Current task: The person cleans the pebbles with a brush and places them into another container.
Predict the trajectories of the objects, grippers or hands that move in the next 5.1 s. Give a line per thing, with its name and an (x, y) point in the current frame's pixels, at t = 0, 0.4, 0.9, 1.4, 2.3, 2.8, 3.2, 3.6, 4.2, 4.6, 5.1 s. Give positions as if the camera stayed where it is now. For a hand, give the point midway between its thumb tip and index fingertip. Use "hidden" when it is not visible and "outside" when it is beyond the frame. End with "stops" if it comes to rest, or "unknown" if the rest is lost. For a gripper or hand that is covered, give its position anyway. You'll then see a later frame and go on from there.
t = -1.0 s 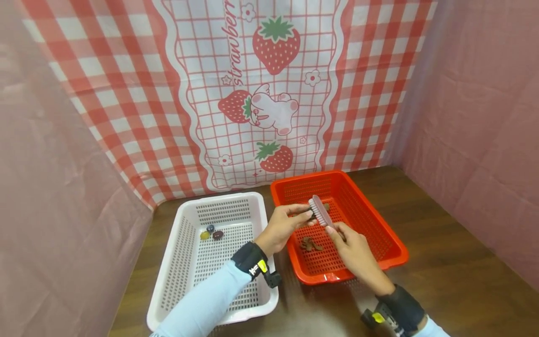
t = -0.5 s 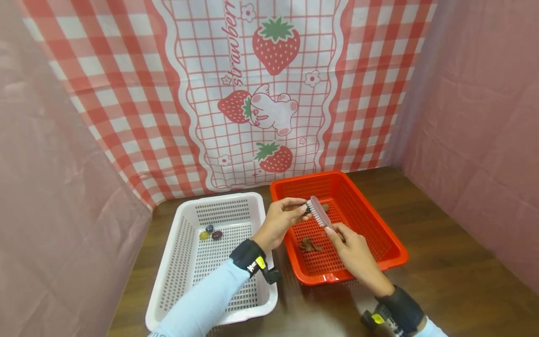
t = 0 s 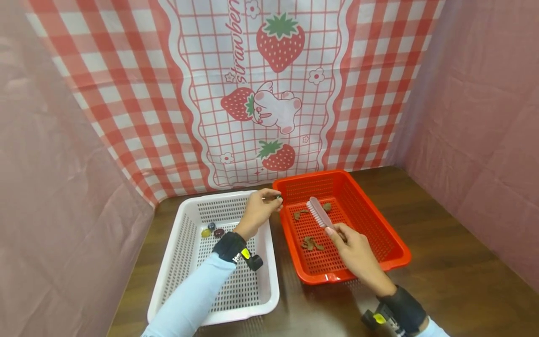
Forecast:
pink brush with white bristles: (321, 214) (321, 215) (322, 215) (321, 215) (321, 214) (321, 215) (321, 215) (321, 215) (321, 214) (321, 214) (336, 207)
dark green pebble: (277, 198) (268, 198) (257, 195) (248, 198) (239, 204) (236, 210) hidden hidden hidden hidden hidden
left hand: (286, 197) (276, 197) (265, 195) (256, 198) (246, 211) (240, 217) (239, 216) (236, 215) (234, 220) (234, 221) (277, 194)
right hand: (330, 229) (330, 230) (331, 230) (331, 231) (331, 230) (331, 231) (331, 231) (331, 231) (331, 231) (332, 231) (342, 223)

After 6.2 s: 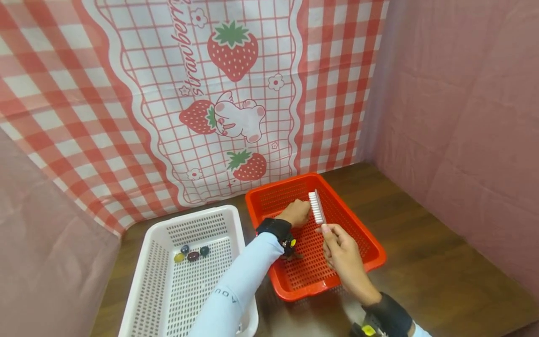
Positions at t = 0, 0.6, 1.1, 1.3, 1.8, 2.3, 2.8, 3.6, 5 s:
pink brush with white bristles: (318, 210) (314, 212) (300, 219) stops
gray-brown pebble: (296, 219) (289, 225) (283, 222) (283, 220) (287, 219) (282, 216) (284, 225) (281, 217) hidden
left hand: (312, 215) (296, 218) stops
right hand: (325, 227) (320, 228) (310, 236) stops

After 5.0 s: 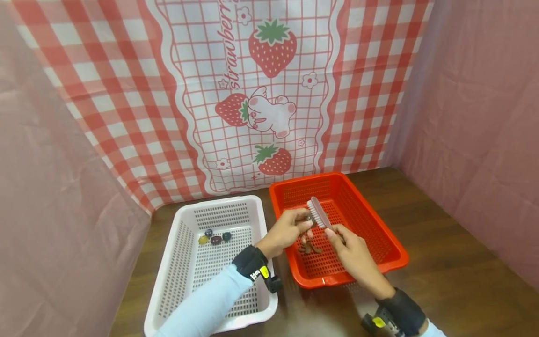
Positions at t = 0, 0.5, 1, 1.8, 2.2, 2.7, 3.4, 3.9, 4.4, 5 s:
gray-brown pebble: hidden (300, 206) (305, 213) (306, 209) (303, 206) (309, 215) (309, 214) (305, 209) (307, 213) (306, 214)

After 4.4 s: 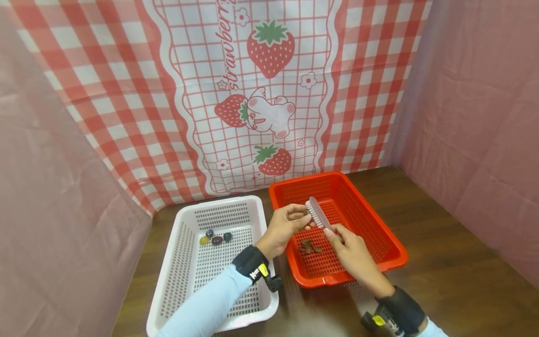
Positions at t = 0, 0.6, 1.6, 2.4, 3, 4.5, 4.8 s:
gray-brown pebble: (307, 213) (306, 214) (306, 211) (279, 204) (262, 203) (243, 214) hidden
left hand: (313, 210) (319, 213) (320, 213) (289, 203) (272, 202) (251, 219) (246, 223)

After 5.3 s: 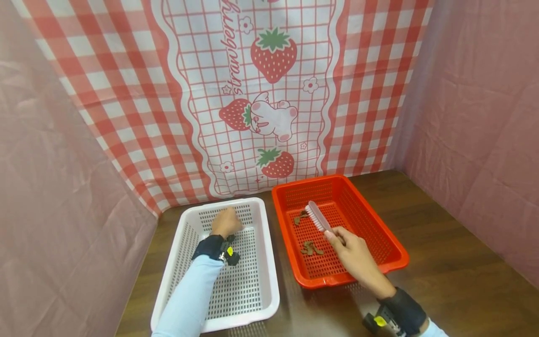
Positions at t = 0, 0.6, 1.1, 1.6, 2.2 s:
pink brush with white bristles: (319, 218) (319, 218) (319, 218) (320, 218) (323, 247)
left hand: (246, 226) (242, 229) (240, 230) (244, 220) (315, 284)
right hand: (329, 233) (329, 233) (329, 233) (329, 234) (345, 247)

